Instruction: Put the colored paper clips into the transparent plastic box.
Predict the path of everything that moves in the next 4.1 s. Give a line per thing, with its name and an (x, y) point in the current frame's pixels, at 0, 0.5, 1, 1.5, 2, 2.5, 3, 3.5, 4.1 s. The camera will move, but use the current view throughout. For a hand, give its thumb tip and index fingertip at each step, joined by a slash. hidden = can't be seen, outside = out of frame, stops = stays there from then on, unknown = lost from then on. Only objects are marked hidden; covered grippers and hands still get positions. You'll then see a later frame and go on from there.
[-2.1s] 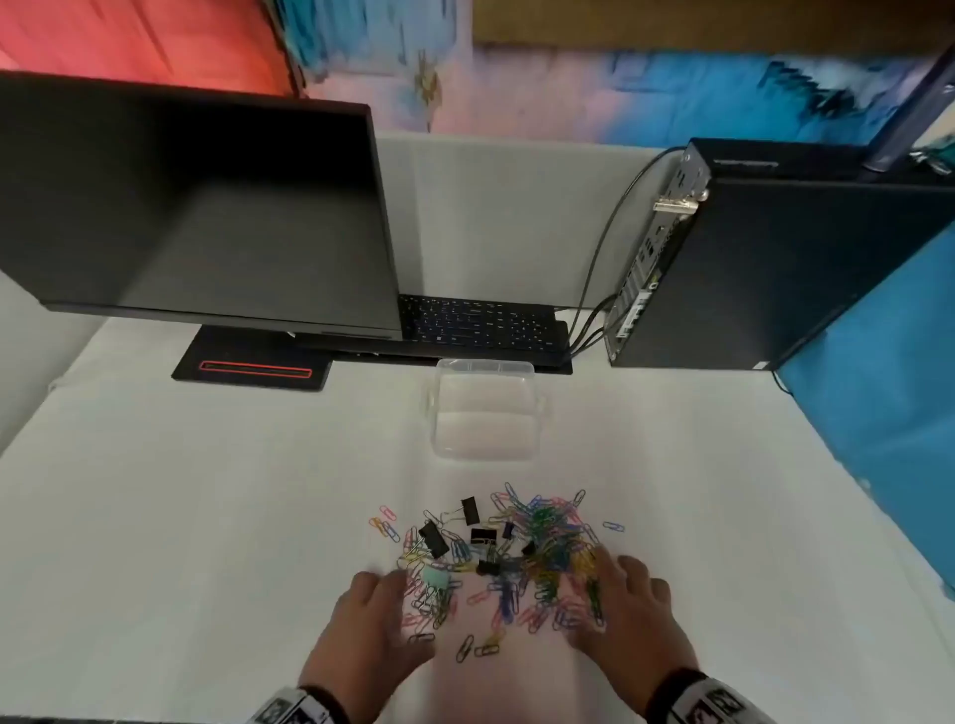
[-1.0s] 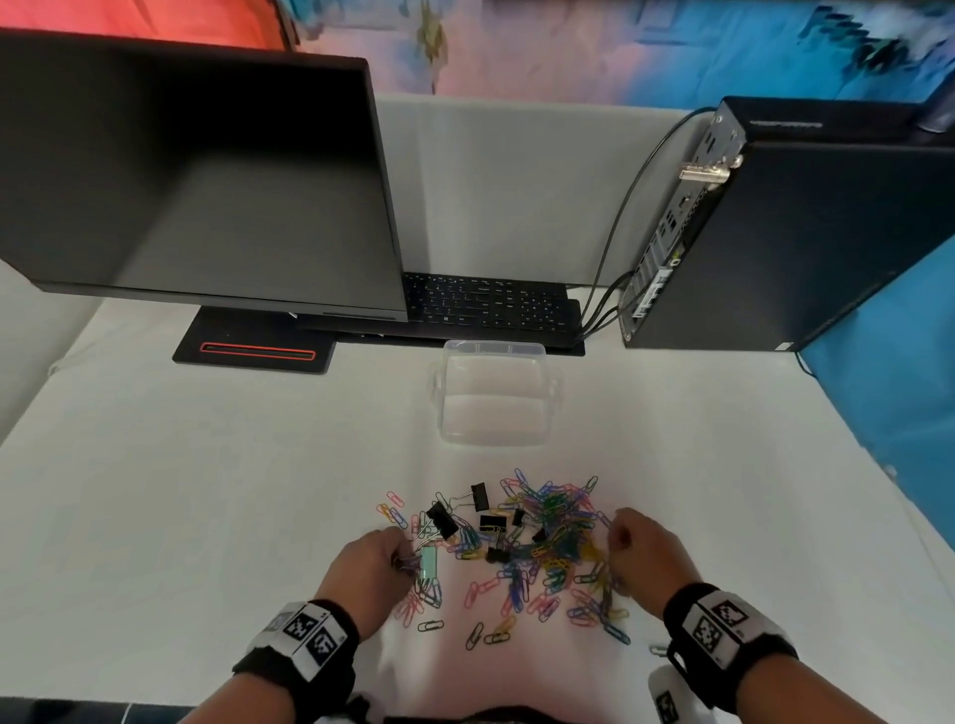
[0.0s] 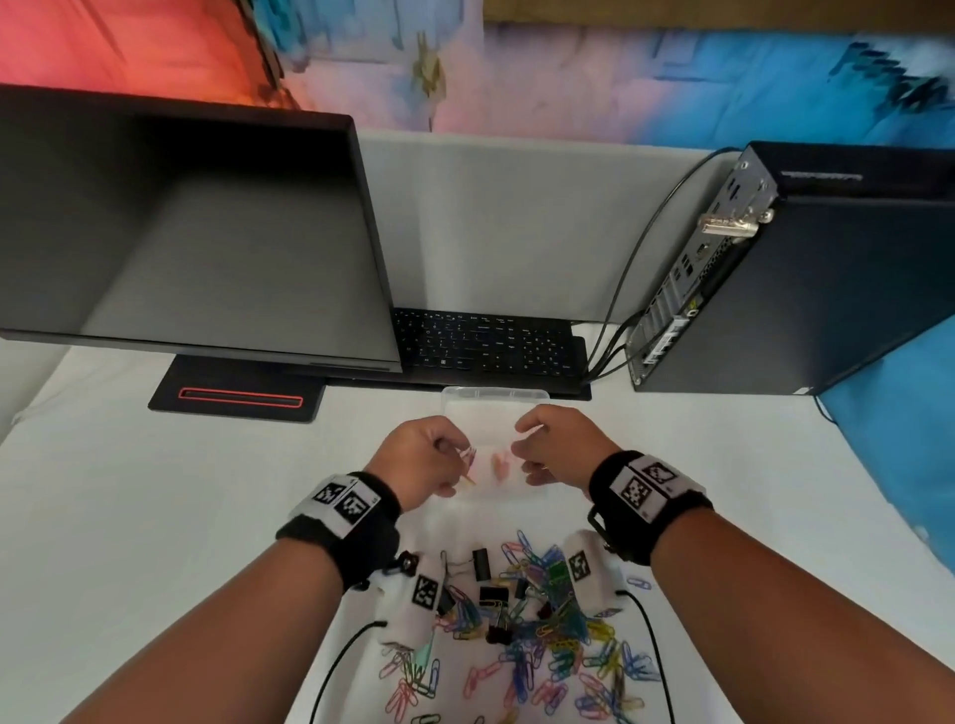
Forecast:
left hand: (456, 467)/(465, 456) (377, 627)/(387, 570) (426, 715)/(396, 632) (400, 635)/(403, 636) (375, 643)/(376, 640) (449, 476)/(453, 467) (362, 564)/(377, 531) (416, 635)/(415, 564) outside/(401, 649)
right hand: (518, 449)/(518, 435) (591, 642)/(575, 539) (580, 654)/(584, 614) (601, 639)/(589, 617) (629, 641)/(622, 635) (544, 467)/(543, 461) (606, 541)/(600, 503) (533, 601)/(535, 536) (572, 694)/(581, 613)

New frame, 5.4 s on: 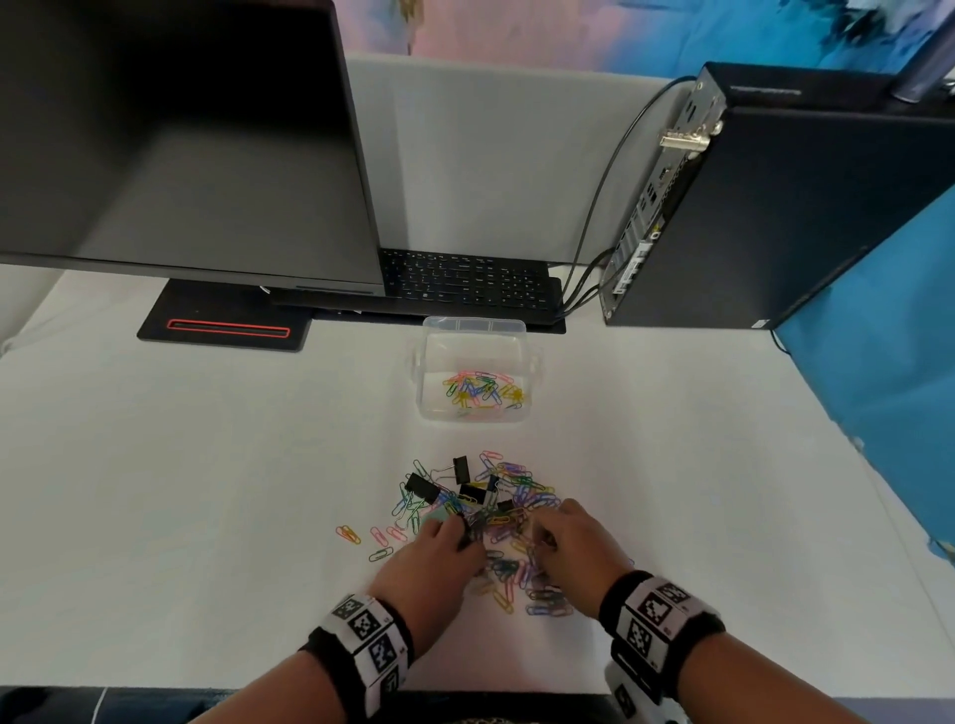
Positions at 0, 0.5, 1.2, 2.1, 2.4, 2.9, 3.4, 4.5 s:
pile of colored paper clips: (500, 534) (502, 541) (488, 535) (488, 535) (488, 535) (488, 535) (488, 535) (480, 526)
left hand: (444, 583)/(476, 555) (412, 569)/(434, 558) (420, 525)/(425, 511) (382, 397)/(399, 392) (378, 525)/(381, 479) (381, 611)/(367, 541) (384, 647)/(368, 560) (415, 591)/(437, 571)
right hand: (547, 546)/(541, 551) (567, 534)/(567, 530) (541, 468)/(543, 462) (550, 388)/(534, 389) (498, 496)/(492, 448) (537, 563)/(542, 509) (597, 629)/(629, 547) (530, 543)/(515, 543)

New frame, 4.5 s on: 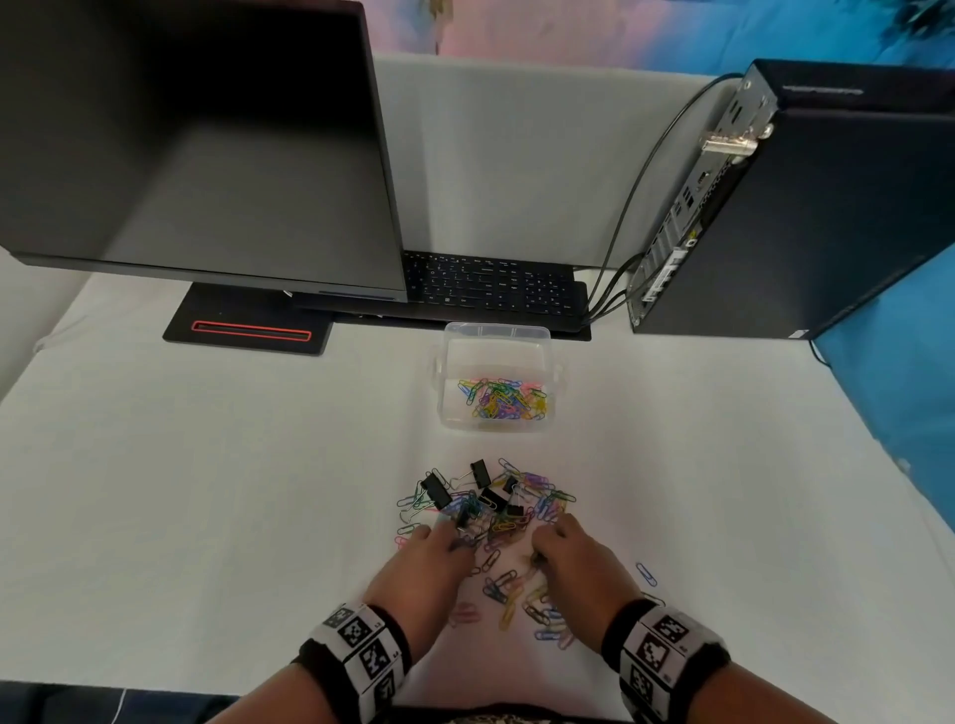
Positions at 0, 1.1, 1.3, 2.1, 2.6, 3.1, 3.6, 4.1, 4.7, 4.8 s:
left hand: (434, 605)/(456, 585) (465, 374)/(477, 375) (385, 425)/(398, 424) (393, 555)/(388, 511) (415, 631)/(407, 559) (487, 607)/(499, 533) (448, 591)/(472, 567) (426, 565)/(442, 563) (461, 388)/(468, 383) (475, 381)/(482, 377)
right hand: (552, 560)/(536, 560) (513, 378)/(510, 370) (570, 415)/(558, 412) (557, 556)/(567, 500) (594, 607)/(623, 530) (519, 604)/(522, 538) (548, 570)/(519, 542) (569, 556)/(564, 548) (529, 393)/(529, 386) (514, 383)/(513, 375)

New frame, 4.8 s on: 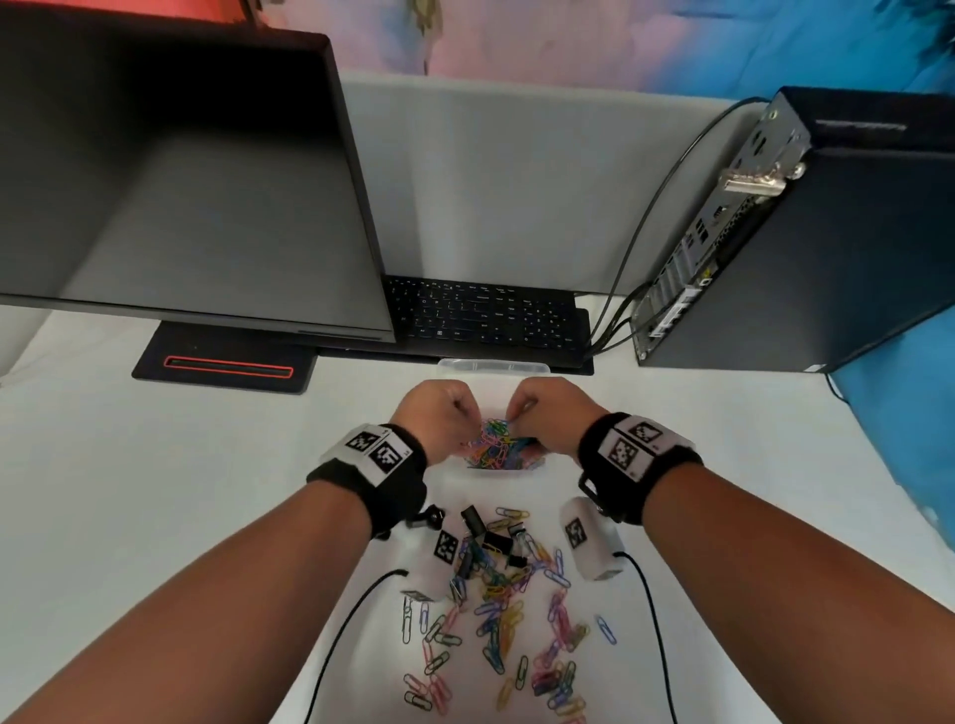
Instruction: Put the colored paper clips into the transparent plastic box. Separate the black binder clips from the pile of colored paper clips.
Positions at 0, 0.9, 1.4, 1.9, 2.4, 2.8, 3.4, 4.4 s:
large black binder clip: (428, 546) (428, 546) (417, 548) (401, 573) (399, 577) (399, 577) (399, 577) (387, 600)
left hand: (469, 431)/(477, 429) (370, 578)/(405, 527) (378, 542)/(422, 511) (367, 558)/(429, 517) (350, 558)/(399, 513) (321, 664)/(378, 607) (353, 607)/(388, 556) (374, 616)/(388, 583)
right hand: (511, 432)/(510, 423) (558, 552)/(510, 502) (604, 634)/(583, 558) (569, 605)/(537, 536) (566, 556)/(527, 501) (607, 659)/(563, 581) (581, 628)/(561, 586) (563, 615)/(543, 547)

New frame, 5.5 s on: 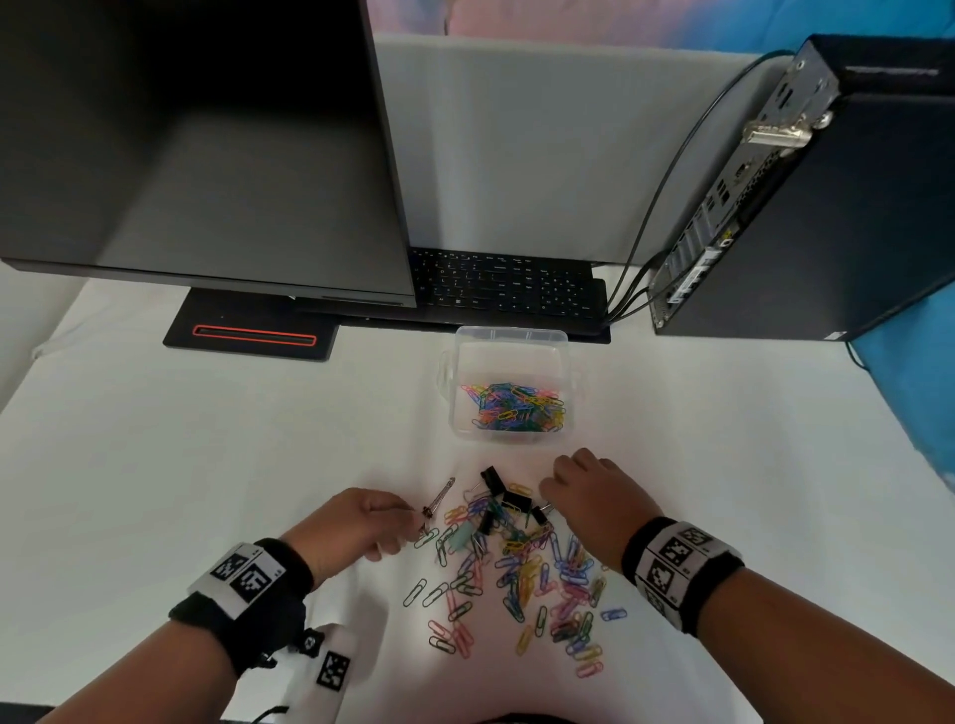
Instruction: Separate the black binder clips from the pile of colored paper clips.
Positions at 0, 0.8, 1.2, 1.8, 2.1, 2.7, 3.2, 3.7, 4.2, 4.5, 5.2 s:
large black binder clip: (425, 514) (426, 471) (397, 480) stops
mint green binder clip: (460, 536) (460, 536) (448, 536) (428, 536) (398, 512) (412, 487) stops
tiny black binder clip: (539, 515) (539, 515) (537, 517) (560, 511) (576, 507) (608, 498) stops
left hand: (420, 520)/(428, 528) (432, 503)/(436, 493) (453, 540)/(468, 529) (424, 522)/(425, 523) (388, 509)/(392, 505) (450, 582)/(492, 519) (447, 562)/(484, 508) (445, 545)/(487, 493) (436, 568)/(451, 529) (447, 662)/(433, 565) (478, 601)/(498, 575)
right hand: (593, 520)/(563, 501) (593, 492)/(599, 491) (586, 558)/(554, 523) (592, 536)/(567, 515) (584, 552)/(559, 508) (583, 596)/(548, 530) (567, 613)/(537, 545) (569, 581)/(535, 513) (557, 610)/(536, 547) (598, 653)/(610, 556) (541, 588)/(527, 569)

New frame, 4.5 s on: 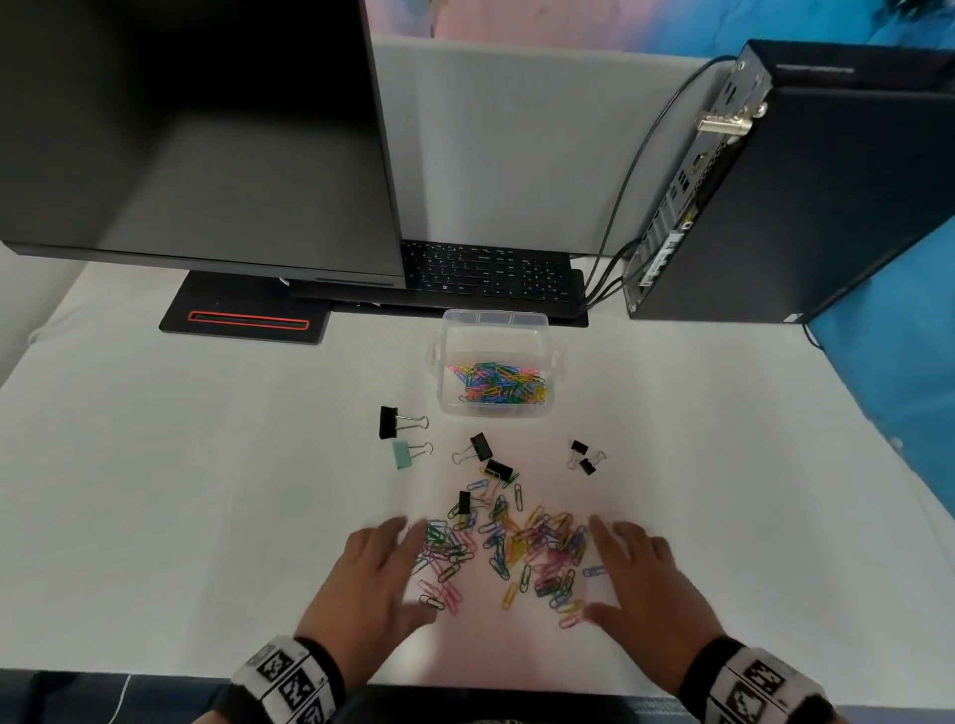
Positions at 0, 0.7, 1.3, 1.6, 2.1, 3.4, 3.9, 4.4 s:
small black binder clip: (464, 503) (464, 503) (464, 503) (464, 503) (464, 503) (464, 503) (460, 471) (451, 469)
pile of colored paper clips: (507, 549) (498, 526) (495, 549) (494, 543) (494, 543) (481, 535) (496, 558) (496, 558)
left hand: (436, 618)/(422, 529) (466, 563)/(485, 539) (450, 527)/(460, 522) (461, 406)/(471, 400) (452, 356)/(459, 351) (457, 576)/(460, 524) (463, 538)/(466, 499) (475, 506)/(477, 470)
right hand: (579, 604)/(589, 516) (525, 549)/(512, 531) (549, 533)/(544, 524) (530, 420)/(528, 414) (524, 358)/(512, 344) (502, 571)/(500, 513) (497, 532)/(489, 488) (524, 529)/(502, 491)

